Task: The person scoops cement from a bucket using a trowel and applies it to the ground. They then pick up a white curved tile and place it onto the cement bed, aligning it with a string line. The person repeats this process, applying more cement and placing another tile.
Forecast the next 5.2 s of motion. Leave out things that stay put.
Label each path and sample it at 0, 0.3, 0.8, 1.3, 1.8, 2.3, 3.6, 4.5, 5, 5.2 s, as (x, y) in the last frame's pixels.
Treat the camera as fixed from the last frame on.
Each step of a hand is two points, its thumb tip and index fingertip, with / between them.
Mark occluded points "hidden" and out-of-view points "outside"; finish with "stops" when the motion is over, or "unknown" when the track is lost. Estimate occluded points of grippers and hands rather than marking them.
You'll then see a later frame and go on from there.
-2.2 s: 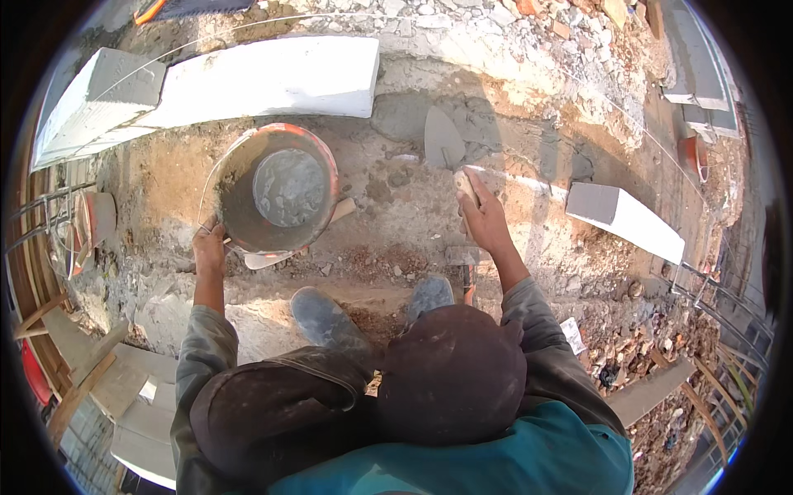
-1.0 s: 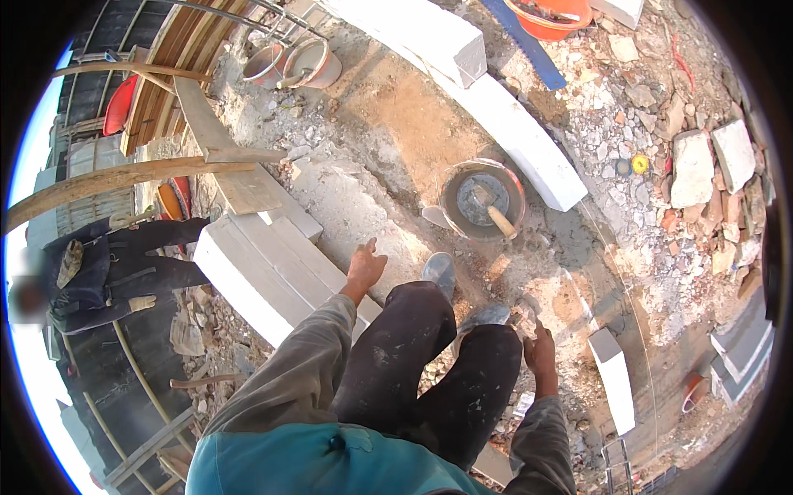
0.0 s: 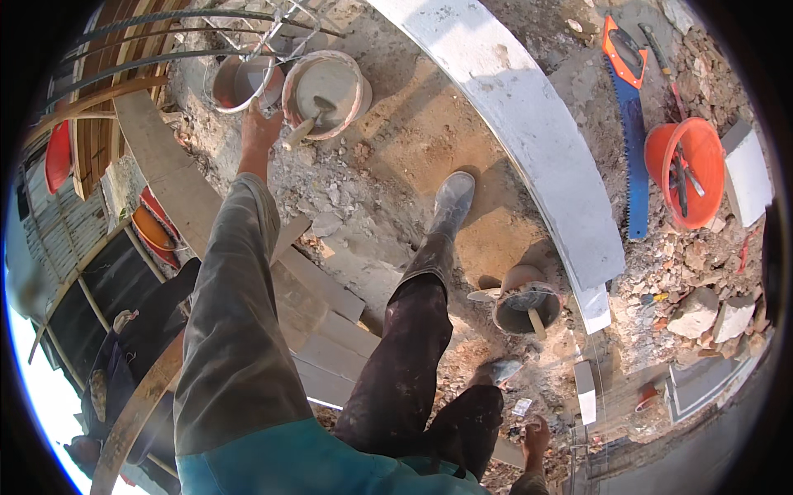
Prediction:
orange bucket with thick cement: (527, 303) (527, 303) (527, 303) (527, 303) (527, 303) (525, 294) (492, 298) (531, 334) stops
cement-coated bucket of smooth mortar: (325, 95) (325, 95) (377, 192) (550, 405) (536, 363) (532, 352) stops
trowel with mortar-stained wooden handle: (310, 123) (310, 123) (375, 237) (535, 427) (524, 379) (508, 341) (550, 365) (574, 311) (576, 322) (572, 319)
left hand: (281, 112)/(252, 97) (271, 75)/(269, 79) (309, 192)/(294, 210) (512, 448)/(514, 444) (531, 384)/(527, 376) (525, 300)/(538, 280) (470, 294)/(469, 278) (575, 287)/(601, 254) stops
right hand: (528, 427)/(536, 417) (525, 431)/(531, 421) (479, 435)/(486, 428) (464, 438)/(472, 434) (462, 439)/(466, 434) (499, 356)/(504, 353) (537, 387)/(549, 386) (561, 333)/(572, 326) (568, 339)/(566, 324) (563, 337)/(559, 320)

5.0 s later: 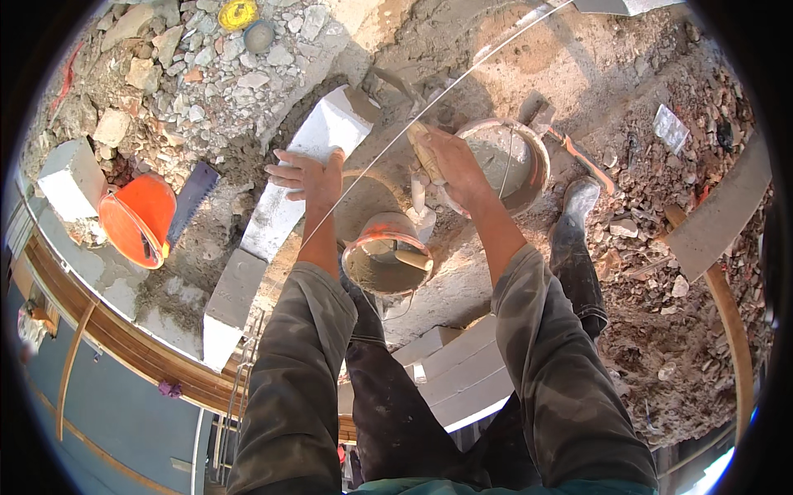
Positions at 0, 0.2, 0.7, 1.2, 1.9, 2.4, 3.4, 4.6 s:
trowel with mortar-stained wooden handle: (406, 109) (377, 154) (393, 108) (389, 101) (381, 118) (408, 118) (432, 132) (402, 166)
right hand: (420, 143)/(411, 134) (383, 199)/(381, 183) (428, 119)/(414, 101) (439, 108)/(420, 87) (436, 145)/(411, 119) (447, 148)/(435, 136) (455, 176)/(453, 157) (411, 194)/(400, 200)

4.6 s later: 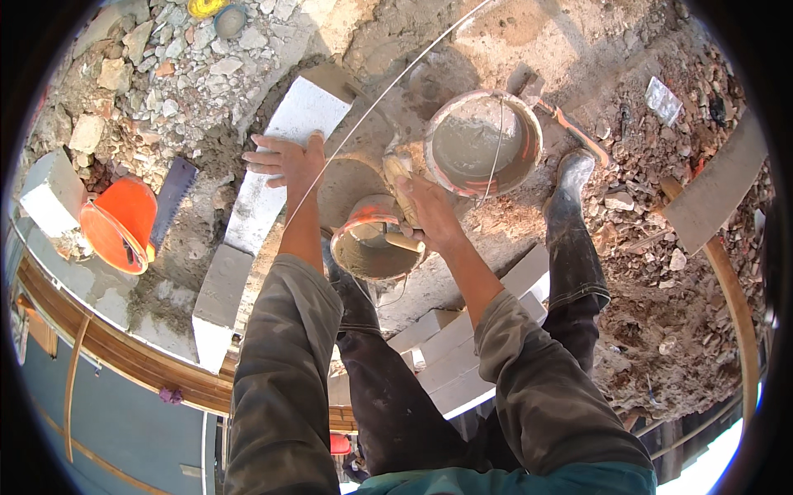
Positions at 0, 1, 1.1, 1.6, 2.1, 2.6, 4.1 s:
trowel with mortar-stained wooden handle: (390, 146) (498, 181) stops
left hand: (321, 132)/(251, 144) (496, 204)/(449, 175) (467, 221)/(430, 190) (377, 352)/(333, 335) (519, 274)/(479, 251) (739, 120)/(705, 61) unknown
right hand: (401, 174)/(389, 181) (606, 332)/(633, 302) (650, 320)/(669, 297) (704, 313)/(717, 292) (722, 269)/(728, 238) unknown

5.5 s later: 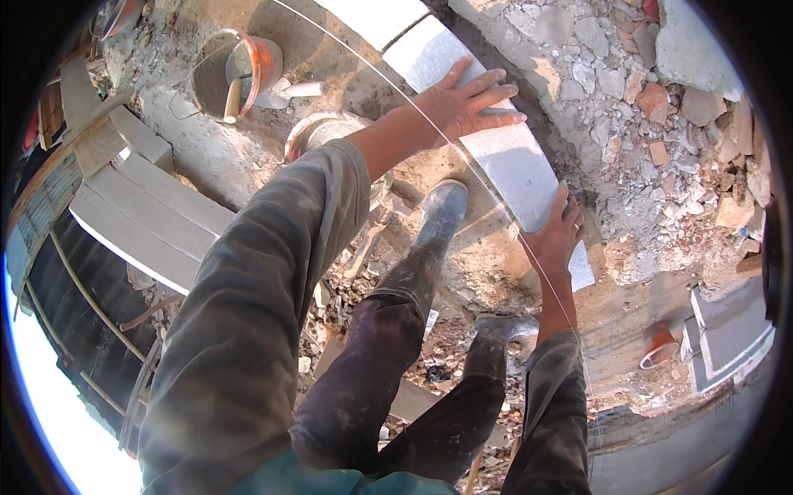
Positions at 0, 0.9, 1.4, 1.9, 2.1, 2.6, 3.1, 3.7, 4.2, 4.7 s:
long white block: (502, 146) (522, 123) (518, 134) (638, 170) (665, 171) (660, 155) (671, 133) (668, 137) (672, 146) (673, 158)
left hand: (464, 113)/(525, 115) (468, 60)/(407, 49) (481, 129)/(545, 125) (599, 175)/(672, 215) (644, 168)/(699, 202) (632, 197)/(669, 215) (312, 223)/(268, 226) (235, 144)/(234, 143) (220, 100)/(226, 98) (204, 130)/(209, 115)
right hand: (526, 230)/(565, 183) (535, 218)/(579, 171) (526, 217)/(560, 166) (623, 289)/(672, 255) (657, 273)/(701, 239) (664, 246)/(704, 228) (660, 236)/(700, 232) (651, 261)/(687, 278) (641, 269)/(661, 263) (558, 242)/(567, 220)

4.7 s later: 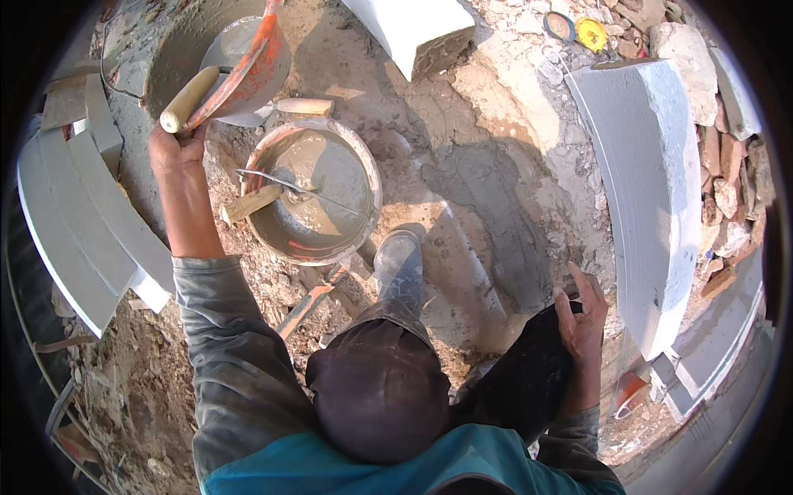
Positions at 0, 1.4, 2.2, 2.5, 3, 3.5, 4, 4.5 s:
orange bucket with thick cement: (221, 64) (456, 289) (454, 286) (427, 278) (421, 289) (420, 297) (444, 300) (439, 288)
pointed trowel with pale wooden handle: (208, 77) (459, 300) (448, 315) (488, 322) (517, 144) (557, 277) (460, 273) (458, 306)
left hand: (162, 112)/(174, 98) (403, 297)/(405, 288) (405, 276)/(400, 261) (356, 277)/(358, 267) (372, 283)/(354, 261) (379, 316)/(359, 294) (404, 310)/(398, 270) (389, 295)/(385, 265)
right hand: (564, 293)/(573, 266) (448, 323)/(451, 302) (469, 348)/(462, 311) (515, 387)/(514, 341) (514, 197)/(526, 160) (539, 340)/(554, 311) (480, 294)/(474, 269) (493, 337)/(487, 304)

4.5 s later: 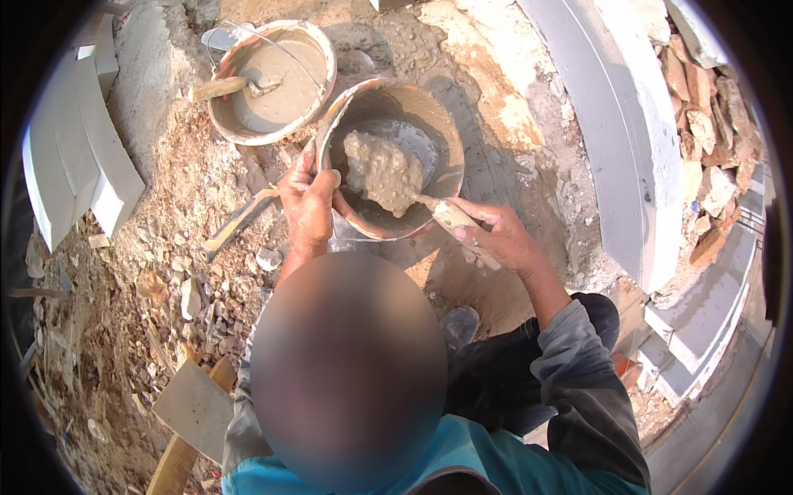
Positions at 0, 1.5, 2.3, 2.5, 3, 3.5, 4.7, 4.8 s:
orange bucket with thick cement: (390, 158) (383, 142) (413, 162) (411, 168) (398, 163) (404, 163) (399, 158) (397, 161)
pointed trowel with pale wooden handle: (415, 194) (480, 120) (435, 168) (421, 193) (461, 174) (437, 161) (507, 171) (469, 168)
left hand: (334, 171)/(334, 142) (342, 159)/(347, 133) (377, 164)/(383, 122) (374, 169)/(381, 126) (344, 170)/(341, 134) (360, 164)/(362, 133) (357, 164)/(350, 126) (357, 165)/(349, 127)
right hand: (459, 230)/(450, 201) (489, 149)/(485, 122) (459, 198)/(448, 164) (444, 221)/(434, 192) (494, 236)/(491, 195) (474, 218)/(465, 183) (518, 233)/(520, 200) (498, 232)/(496, 196)

